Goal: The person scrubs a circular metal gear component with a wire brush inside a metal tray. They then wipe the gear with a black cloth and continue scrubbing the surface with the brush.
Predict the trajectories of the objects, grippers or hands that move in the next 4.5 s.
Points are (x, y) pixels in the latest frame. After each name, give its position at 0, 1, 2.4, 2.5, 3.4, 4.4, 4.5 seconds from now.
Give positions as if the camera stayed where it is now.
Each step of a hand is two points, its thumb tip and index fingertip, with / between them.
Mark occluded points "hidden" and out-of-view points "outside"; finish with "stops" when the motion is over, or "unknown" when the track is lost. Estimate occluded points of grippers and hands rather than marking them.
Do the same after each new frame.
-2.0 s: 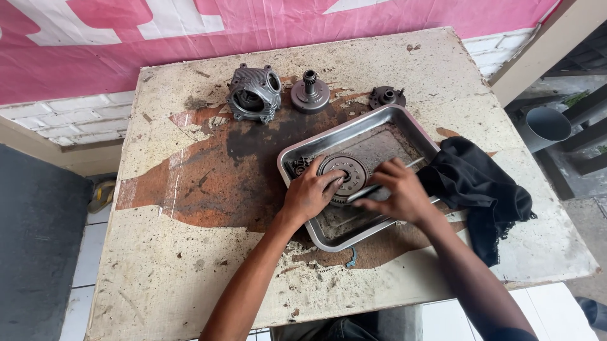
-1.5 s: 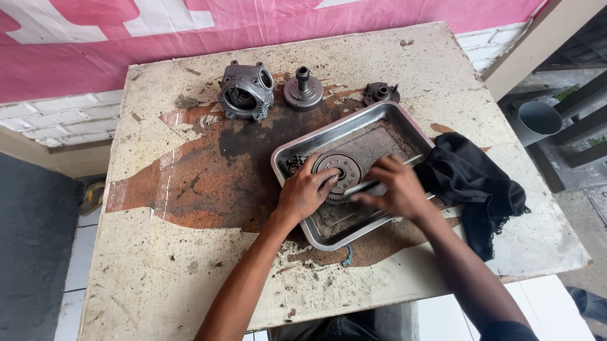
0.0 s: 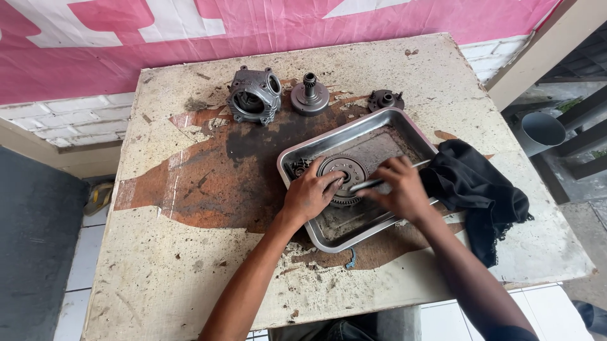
thin metal wire brush: (388, 176) (382, 185) (378, 191) (392, 182) (373, 199) (374, 194) (389, 182)
right hand: (358, 195)/(372, 182) (353, 209)/(363, 194) (351, 214)/(361, 198) (363, 203)/(372, 188) (348, 221)/(356, 206) (345, 216)/(355, 201) (358, 203)/(370, 188)

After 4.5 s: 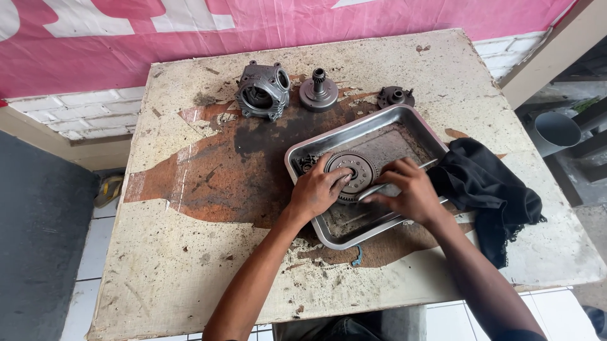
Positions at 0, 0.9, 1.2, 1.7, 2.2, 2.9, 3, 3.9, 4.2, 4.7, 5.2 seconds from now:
thin metal wire brush: (396, 179) (374, 193) (396, 178) (389, 181) (393, 180) (374, 194) (383, 187) (377, 192) (402, 176) stops
right hand: (364, 200)/(376, 184) (348, 214)/(356, 200) (365, 197)/(376, 184) (358, 203)/(370, 188) (362, 201)/(376, 186) (345, 216)/(357, 200) (356, 210)/(367, 195) (348, 214)/(361, 199) (371, 193)/(385, 180) stops

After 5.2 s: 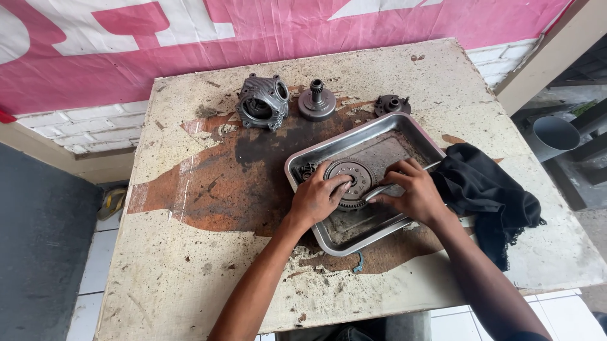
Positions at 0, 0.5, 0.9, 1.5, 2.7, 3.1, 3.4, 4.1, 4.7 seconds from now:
thin metal wire brush: (400, 181) (399, 180) (390, 189) (391, 186) (384, 194) (398, 183) (381, 192) (400, 181) (393, 184)
right hand: (371, 199)/(384, 187) (369, 198)/(382, 184) (361, 211)/(373, 195) (362, 205)/(375, 191) (356, 216)/(367, 200) (368, 201)/(381, 186) (354, 213)/(363, 198) (370, 199)/(383, 185) (364, 205)/(377, 190)

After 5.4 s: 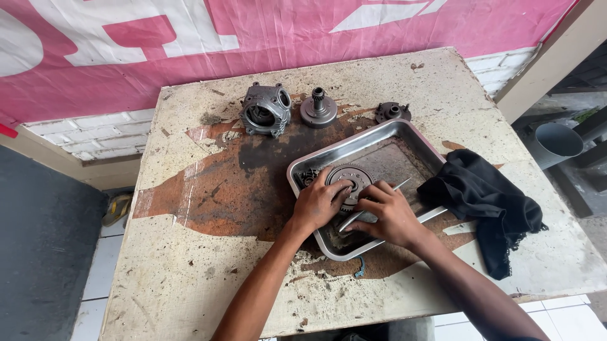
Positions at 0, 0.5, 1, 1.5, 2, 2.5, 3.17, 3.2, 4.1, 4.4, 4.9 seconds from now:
thin metal wire brush: (374, 205) (383, 197) (375, 202) (391, 191) (379, 201) (394, 191) (372, 206) (376, 204) (386, 198) (401, 188) (406, 183)
left hand: (347, 190)/(351, 184) (346, 188)/(350, 183) (346, 189)/(350, 185) (345, 189)/(350, 184) (346, 189)/(350, 185) (345, 188)/(349, 184) (347, 190)/(350, 186) (346, 190)/(350, 186) (343, 217)/(352, 186) (336, 203)/(354, 186) (327, 201)/(352, 185)
right hand: (347, 227)/(358, 213) (353, 218)/(366, 204) (346, 225)/(360, 211) (361, 213)/(373, 199) (352, 224)/(362, 210) (364, 211)/(378, 196) (348, 228)/(359, 213) (348, 228)/(360, 213) (354, 217)/(367, 206) (371, 204)/(384, 192) (376, 200)/(389, 188)

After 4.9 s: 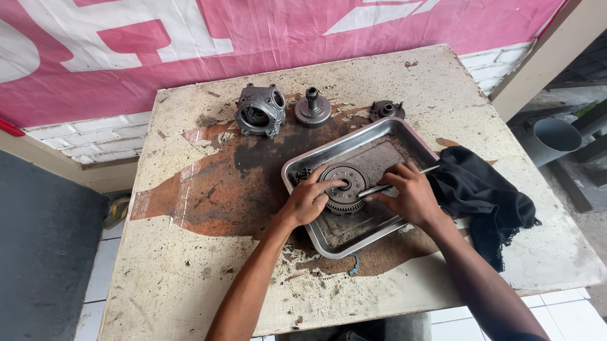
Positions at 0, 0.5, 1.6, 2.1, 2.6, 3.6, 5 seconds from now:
thin metal wire brush: (398, 181) (390, 185) (395, 183) (398, 181) (377, 197) (372, 198) (394, 185)
left hand: (321, 199)/(345, 184) (342, 217)/(346, 185) (345, 218)/(349, 186) (345, 218)/(349, 185) (341, 216)/(348, 185) (345, 217)/(351, 185) (341, 220)/(346, 186)
right hand: (369, 198)/(382, 186) (362, 203)/(374, 192) (366, 200)/(380, 188) (368, 198)/(381, 186) (350, 220)/(362, 205) (346, 221)/(357, 208) (362, 204)/(376, 191)

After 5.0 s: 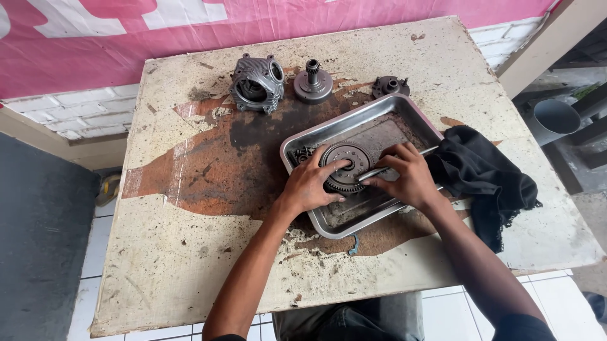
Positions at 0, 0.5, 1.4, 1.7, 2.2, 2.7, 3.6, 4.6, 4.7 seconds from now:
thin metal wire brush: (397, 163) (397, 162) (391, 165) (381, 174) (394, 165) (391, 163) (391, 156) (395, 157) (394, 160)
right hand: (364, 182)/(378, 168) (363, 182)/(378, 169) (361, 186)/(374, 172) (350, 197)/(363, 182) (363, 185)/(376, 170) (361, 184)/(374, 170) stops

